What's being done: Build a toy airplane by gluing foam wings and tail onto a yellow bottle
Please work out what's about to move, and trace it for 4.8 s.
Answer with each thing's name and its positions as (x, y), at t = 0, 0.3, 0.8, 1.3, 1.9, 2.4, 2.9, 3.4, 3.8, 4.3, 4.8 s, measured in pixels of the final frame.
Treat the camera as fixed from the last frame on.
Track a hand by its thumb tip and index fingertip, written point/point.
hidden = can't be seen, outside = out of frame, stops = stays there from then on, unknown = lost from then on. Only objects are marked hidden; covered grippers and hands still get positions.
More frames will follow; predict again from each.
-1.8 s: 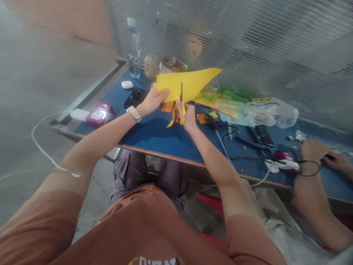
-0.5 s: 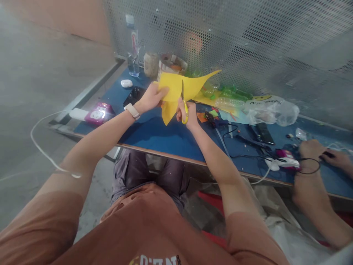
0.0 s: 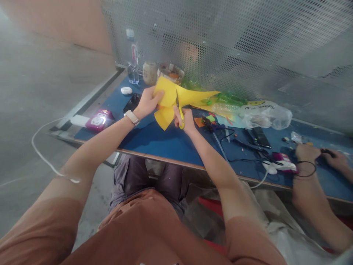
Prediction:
yellow foam sheet: (176, 96) (174, 98) (174, 98) (171, 96) (169, 98) (169, 99) (168, 100) (169, 100) stops

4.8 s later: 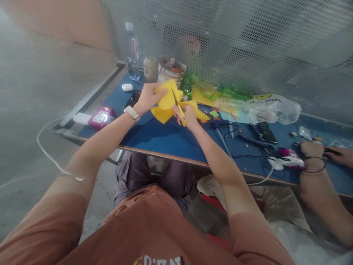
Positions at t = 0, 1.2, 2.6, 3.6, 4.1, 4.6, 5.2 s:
left hand: (172, 87)/(158, 96) (171, 91)/(164, 93) (174, 95)/(166, 96) (172, 92)/(165, 93) (172, 90)/(164, 94) unknown

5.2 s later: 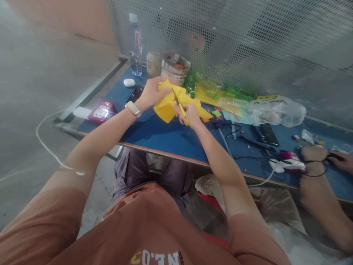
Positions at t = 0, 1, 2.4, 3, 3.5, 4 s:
yellow foam sheet: (173, 99) (183, 99) (186, 102) (187, 104) stops
left hand: (174, 91)/(168, 85) (172, 90)/(167, 84) (174, 93)/(167, 91) stops

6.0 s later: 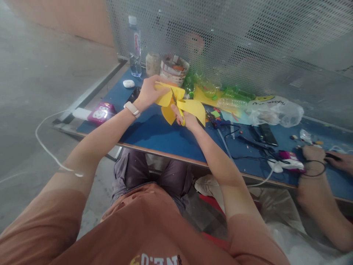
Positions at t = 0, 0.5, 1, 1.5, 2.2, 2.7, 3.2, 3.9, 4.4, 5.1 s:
yellow-handled scissors: (178, 107) (178, 108) (178, 109) (179, 108) (180, 107) (179, 109) (179, 108) (180, 106) (176, 109) (206, 92)
yellow foam sheet: (188, 107) (188, 108) (188, 108) (188, 107) (189, 108) (189, 108) (191, 106) (193, 108) (187, 103) (178, 97)
left hand: (170, 90)/(165, 86) (171, 94)/(166, 86) (172, 93)/(166, 84) (172, 93)/(166, 86) (170, 94)/(166, 82) (168, 93)/(165, 84) (169, 95)/(165, 86) (172, 102)/(165, 103) (161, 92)/(155, 95) (156, 89)/(151, 89)
right hand: (166, 105)/(176, 117) (165, 106)/(175, 116) (165, 106)/(176, 117) (165, 103)/(176, 115) (168, 101)/(175, 114) (165, 106)/(175, 115) (167, 104)/(176, 115) (169, 100)/(178, 112) (163, 109)/(179, 116) (200, 96)/(203, 87)

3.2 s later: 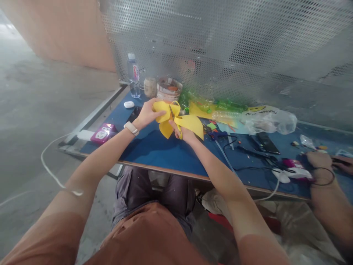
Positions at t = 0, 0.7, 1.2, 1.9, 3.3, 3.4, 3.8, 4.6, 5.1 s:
yellow-handled scissors: (176, 124) (177, 121) (173, 125) (200, 108) (196, 91) (199, 93) (215, 83) (172, 90) (175, 85)
yellow foam sheet: (186, 121) (188, 123) (183, 118) (174, 114) (173, 84) (175, 86) (194, 84) (171, 85) (166, 85)
small yellow foam wing: hidden hidden hidden hidden (156, 106) (157, 107) (158, 110) (160, 113) (164, 119)
left hand: (165, 113)/(162, 105) (169, 119)/(163, 119) (158, 110)/(153, 113) (154, 107)/(149, 108) (157, 110)/(158, 111) (157, 111)/(158, 112) (159, 114)/(160, 114) (161, 116)/(160, 118) (163, 117)/(163, 118)
right hand: (164, 120)/(173, 130) (166, 117)/(175, 128) (161, 126)/(176, 131) (195, 111)/(197, 103) (189, 87)/(191, 90) (190, 88)/(190, 91) (205, 82)/(201, 78) (164, 94)/(170, 97) (172, 88)/(176, 86)

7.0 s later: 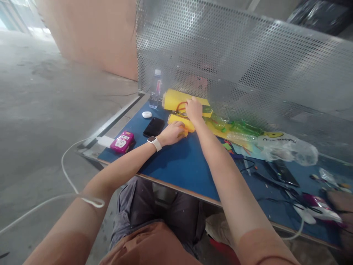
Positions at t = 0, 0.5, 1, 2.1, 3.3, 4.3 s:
yellow-handled scissors: (181, 111) (193, 103) hidden hidden hidden hidden
small yellow foam wing: (184, 130) (184, 132) (183, 132) (184, 132) (181, 140) (169, 135)
left hand: (183, 134)/(183, 136) (185, 136)/(184, 137) (184, 135)/(183, 137) (181, 129)/(181, 132) (183, 136)/(179, 139) (171, 127)/(171, 124)
right hand: (186, 103)/(184, 104) (195, 100)/(194, 101) unknown

